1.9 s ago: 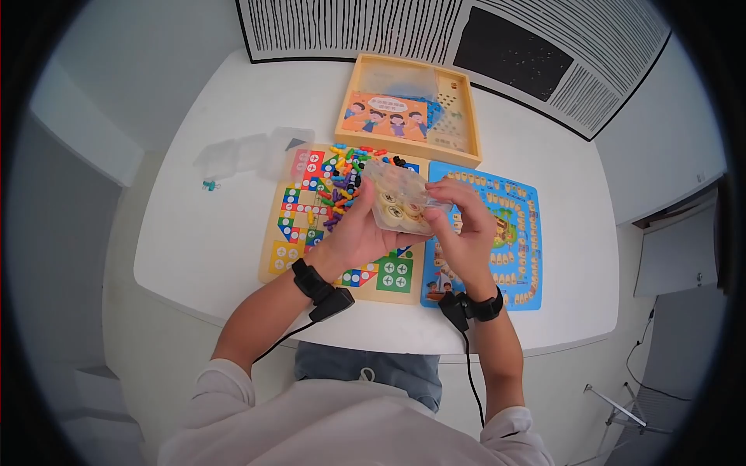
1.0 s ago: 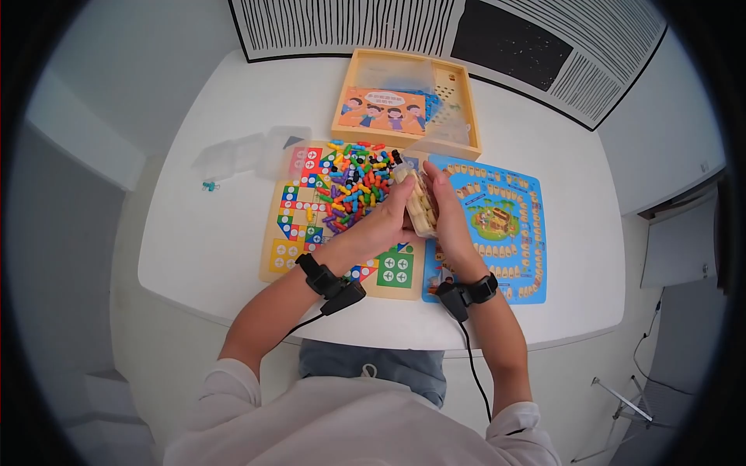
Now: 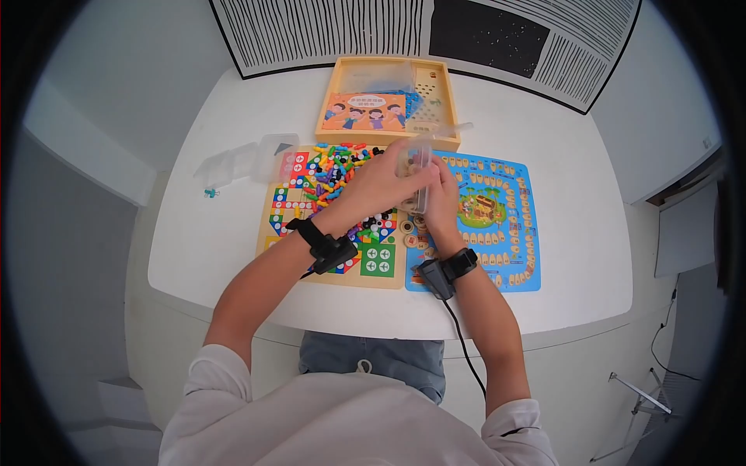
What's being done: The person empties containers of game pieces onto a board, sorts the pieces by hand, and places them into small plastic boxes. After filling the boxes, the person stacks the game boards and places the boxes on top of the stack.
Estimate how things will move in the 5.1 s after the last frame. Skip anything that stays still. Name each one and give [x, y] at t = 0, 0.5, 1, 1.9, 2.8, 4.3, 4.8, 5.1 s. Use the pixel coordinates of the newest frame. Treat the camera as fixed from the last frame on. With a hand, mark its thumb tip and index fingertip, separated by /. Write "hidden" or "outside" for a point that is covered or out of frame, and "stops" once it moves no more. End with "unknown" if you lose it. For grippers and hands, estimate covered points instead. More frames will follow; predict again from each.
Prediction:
clear plastic box with hinged lid: [416, 172] [393, 165] [355, 139] [207, 122] [188, 190] stops
bunch of round wooden game discs: [414, 203] [417, 203] [406, 190] [401, 188] [398, 186] [402, 193] [394, 188] [392, 190]
pile of colorful game pieces: [345, 179] [345, 179] [345, 179] [345, 179] [345, 179] [345, 179] [362, 195] [370, 201]
left hand: [436, 174]/[408, 143] [406, 158]/[377, 138] [345, 106]/[366, 117] [185, 117]/[221, 100] [180, 185]/[172, 173] [337, 164]/[336, 136] [353, 197]/[356, 161] [379, 178]/[375, 155]
right hand: [430, 164]/[421, 153] [436, 165]/[428, 154] [393, 196]/[414, 157] [387, 212]/[403, 163] [389, 208]/[402, 164] [390, 230]/[400, 164] [377, 227]/[388, 160] [375, 221]/[387, 159]

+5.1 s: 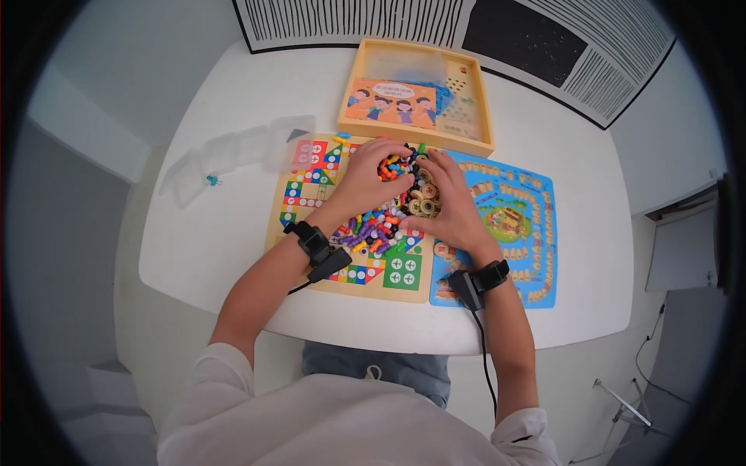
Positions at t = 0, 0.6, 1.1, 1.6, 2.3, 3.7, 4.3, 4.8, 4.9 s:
bunch of round wooden game discs: [424, 196] [424, 196] [430, 193] [434, 199] [429, 188] [428, 194] [408, 184] hidden hidden
pile of colorful game pieces: [388, 199] [386, 202] [394, 197] [409, 196] [403, 201] [392, 194] stops
left hand: [410, 182]/[406, 154] [367, 262]/[387, 183] [386, 249]/[398, 173] [415, 240]/[427, 164] [421, 228]/[443, 183] [370, 212]/[379, 199] unknown
right hand: [402, 228]/[421, 160] [406, 276]/[408, 186] [408, 233]/[437, 165] [438, 194]/[454, 182] [428, 196]/[448, 157] [415, 232]/[436, 184] [394, 222]/[412, 166] [386, 181]/[397, 148] [396, 167]/[398, 147]

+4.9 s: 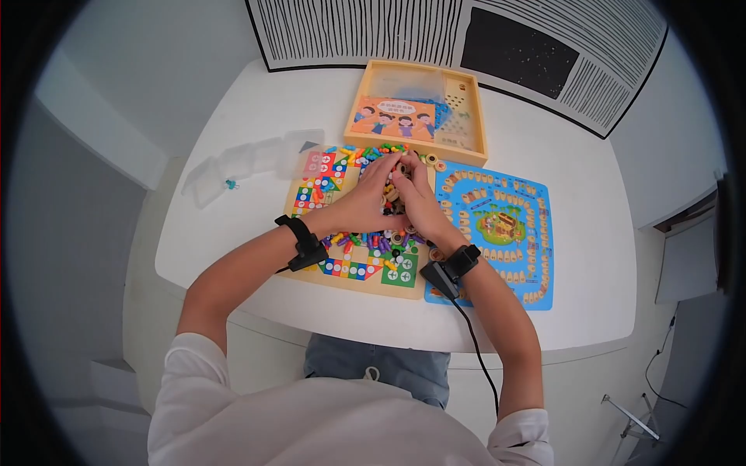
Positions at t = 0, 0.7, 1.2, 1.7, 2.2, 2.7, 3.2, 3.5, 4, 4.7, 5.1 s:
pile of colorful game pieces: [389, 200] [381, 203] [373, 194] stops
left hand: [406, 229]/[402, 155] [364, 191]/[393, 182] [352, 221]/[359, 184] [361, 226]/[356, 178] [343, 147]/[359, 145] [344, 164]/[351, 154] [377, 196]/[380, 170] [388, 214]/[391, 173] [366, 185]/[378, 170] [377, 201]/[380, 167] [379, 192]/[379, 164]
right hand: [394, 174]/[397, 157] [356, 295]/[341, 276] [389, 240]/[385, 229] [403, 256]/[410, 203] [399, 252]/[409, 187] [399, 245]/[414, 182] [390, 238]/[399, 186] [391, 230]/[395, 186] [401, 221]/[399, 189] [403, 216]/[406, 187] [371, 260]/[360, 226]

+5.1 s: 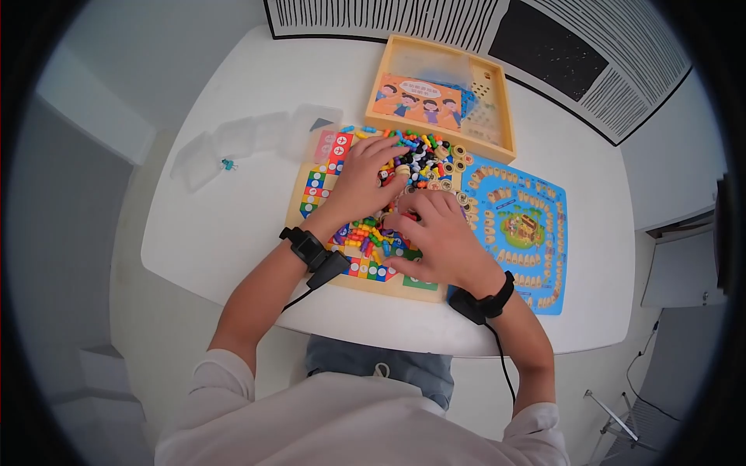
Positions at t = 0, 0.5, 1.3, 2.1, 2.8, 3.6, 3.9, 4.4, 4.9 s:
pile of colorful game pieces: [402, 192] [409, 183] [416, 177] [417, 188] [419, 184] [421, 192] [420, 190] [412, 186] [418, 183]
left hand: [403, 183]/[405, 151] [382, 155]/[377, 135] [395, 169]/[384, 141] [400, 248]/[426, 174] [406, 212]/[417, 181] [406, 190]/[414, 177] [395, 172]/[408, 165] [388, 168]/[396, 158] [391, 173]/[399, 158]
right hand: [396, 263]/[388, 225] [354, 265]/[332, 239] [393, 245]/[380, 237] [421, 215]/[432, 170] [417, 273]/[420, 232] [416, 299]/[415, 300] [424, 279]/[419, 277] [412, 254]/[408, 237] [386, 280]/[369, 242]

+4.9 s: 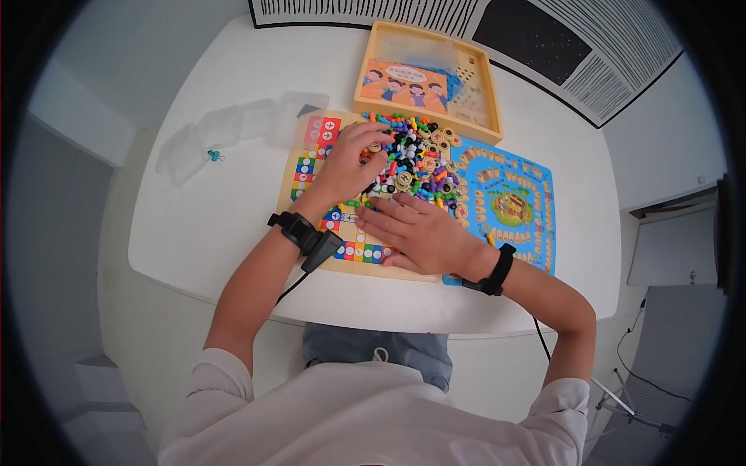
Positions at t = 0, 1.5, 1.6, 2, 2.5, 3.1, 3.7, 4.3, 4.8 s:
left hand: [383, 156]/[389, 140] [394, 222]/[417, 166] [392, 218]/[416, 166] [393, 200]/[408, 160] [405, 196]/[407, 148] [412, 188]/[415, 142] [404, 181]/[412, 156] [376, 162]/[407, 145] [392, 168]/[406, 140]
right hand: [383, 262]/[364, 224] [388, 289]/[379, 273] [378, 273]/[371, 266] [419, 231]/[411, 221] [421, 215]/[433, 162] [413, 200]/[429, 132] [415, 197]/[433, 133] [416, 190]/[436, 133] [418, 188]/[435, 134]

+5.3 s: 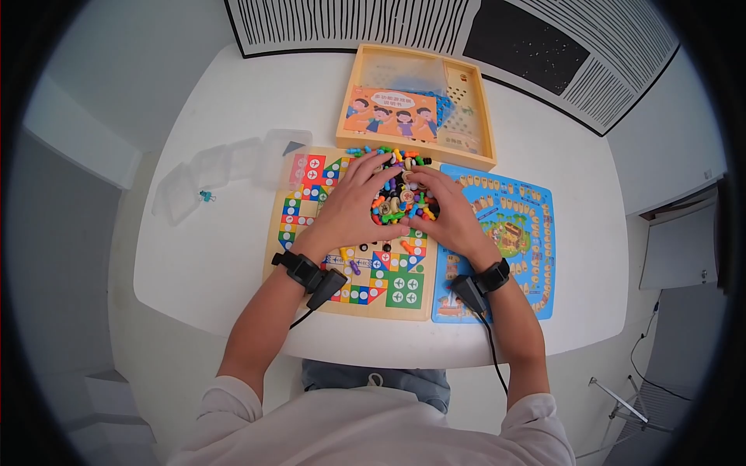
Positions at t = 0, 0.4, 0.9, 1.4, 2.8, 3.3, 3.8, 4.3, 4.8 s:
pile of colorful game pieces: [397, 196] [397, 199] [394, 198] [394, 199] [397, 200] [393, 202] [394, 206] [396, 203] [390, 209]
left hand: [400, 228]/[399, 168] [403, 230]/[403, 172] [399, 219]/[399, 178] [390, 197]/[396, 177] [396, 230]/[398, 171] [374, 186]/[385, 158] [353, 165]/[373, 149] [362, 167]/[377, 155] [357, 189]/[365, 166]
right hand: [410, 221]/[410, 177] [412, 219]/[407, 182] [411, 216]/[409, 175] [405, 215]/[407, 172] [400, 224]/[408, 174] [356, 291]/[359, 200] [343, 274]/[350, 214] [432, 246]/[471, 183] [400, 275]/[423, 192]

